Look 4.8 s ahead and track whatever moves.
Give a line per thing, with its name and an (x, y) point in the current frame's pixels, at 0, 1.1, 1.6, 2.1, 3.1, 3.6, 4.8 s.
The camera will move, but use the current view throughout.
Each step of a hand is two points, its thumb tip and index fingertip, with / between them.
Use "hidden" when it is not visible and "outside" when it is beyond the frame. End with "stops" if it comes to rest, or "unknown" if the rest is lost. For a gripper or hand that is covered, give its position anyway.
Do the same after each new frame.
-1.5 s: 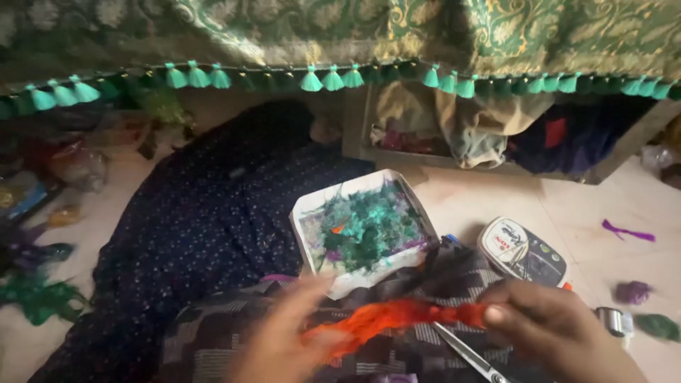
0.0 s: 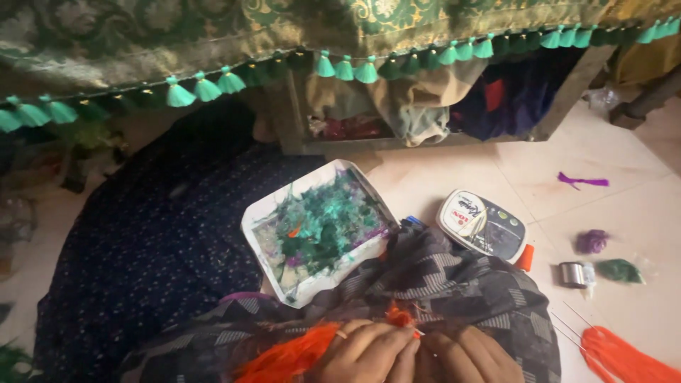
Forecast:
orange thread bundle: (314, 343) (316, 342) (321, 341) (406, 350) (400, 349) stops
left hand: (410, 347)/(406, 334) (394, 352)/(387, 342) (409, 357)/(400, 339) (396, 351)/(395, 342) (404, 358)/(396, 339) (388, 338)/(387, 338) (385, 340)/(382, 341)
right hand: (428, 339)/(437, 336) (419, 350)/(430, 340) (429, 352)/(434, 348) (430, 350)/(429, 336) (415, 364)/(421, 345) (420, 353)/(418, 328) (409, 357)/(410, 335)

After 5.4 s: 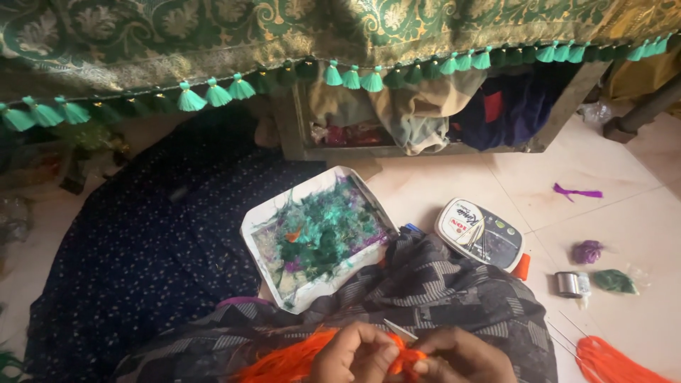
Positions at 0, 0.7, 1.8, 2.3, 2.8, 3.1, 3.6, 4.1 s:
orange thread bundle: (402, 354) (391, 349) (387, 355) (414, 357) (329, 345) (333, 363) (357, 328) (353, 338)
left hand: (392, 347)/(388, 341) (379, 340)/(368, 332) (369, 358)/(364, 326) unknown
right hand: (420, 364)/(423, 354) (420, 363)/(419, 337) (424, 357)/(423, 349) (442, 339)/(435, 323) (479, 279)/(468, 274) (385, 379)/(360, 354) (512, 283)/(505, 281) (435, 311)/(428, 294)

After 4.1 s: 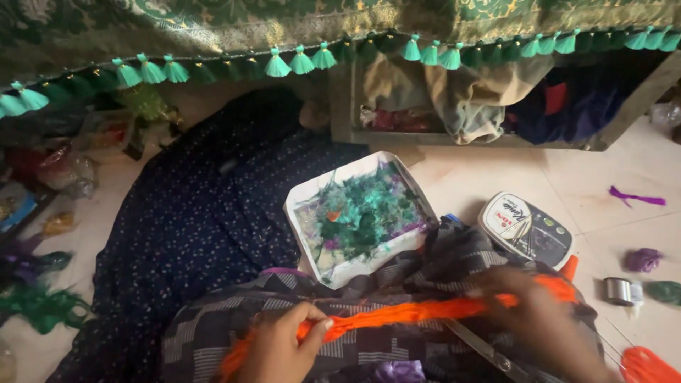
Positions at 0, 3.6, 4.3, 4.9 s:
orange thread bundle: (394, 314) (408, 317) stops
long orange thread strand: hidden (297, 366) (426, 345) (500, 334)
left hand: (328, 324)/(323, 317) (278, 359)/(282, 356) (301, 302)/(295, 262) (459, 342)/(455, 336)
right hand: (477, 300)/(471, 283) outside/(306, 344) (562, 368)/(557, 374) (643, 349)/(635, 348)

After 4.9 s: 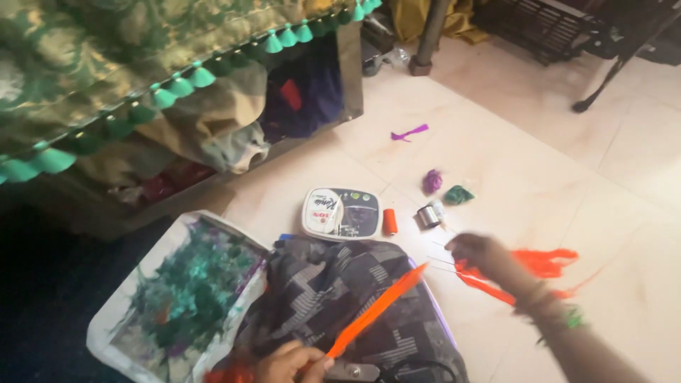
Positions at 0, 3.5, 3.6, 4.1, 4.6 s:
long orange thread strand: (356, 324) (336, 347) outside outside hidden
right hand: (449, 258)/(448, 258) outside/(303, 368) outside (285, 358)/(291, 367) outside

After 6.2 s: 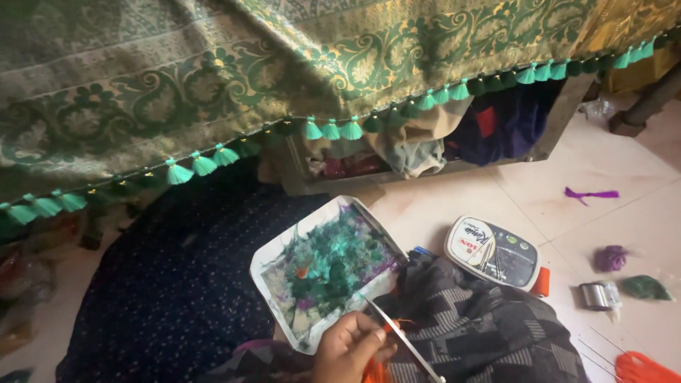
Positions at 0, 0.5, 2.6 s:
long orange thread strand: (387, 329) (382, 323) (469, 373)
left hand: (379, 331)/(378, 332) (377, 328)/(377, 325) (455, 375)/(450, 374)

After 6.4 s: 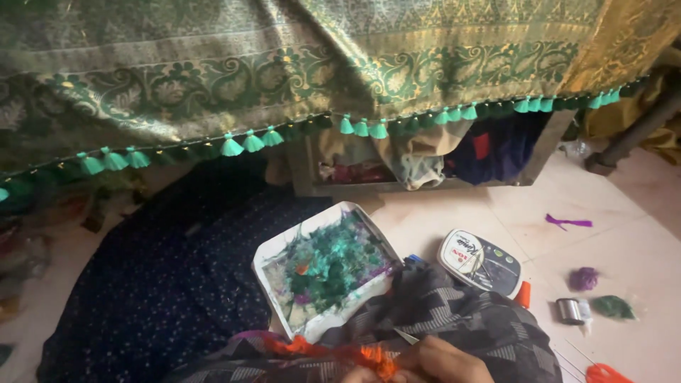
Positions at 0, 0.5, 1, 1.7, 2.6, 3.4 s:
long orange thread strand: (335, 352) (366, 350) (320, 326) (286, 237) (381, 324) outside
right hand: (400, 376)/(407, 369) (374, 360)/(380, 349) (540, 359)/(538, 351) (399, 331)/(396, 326) (442, 268)/(432, 270) outside

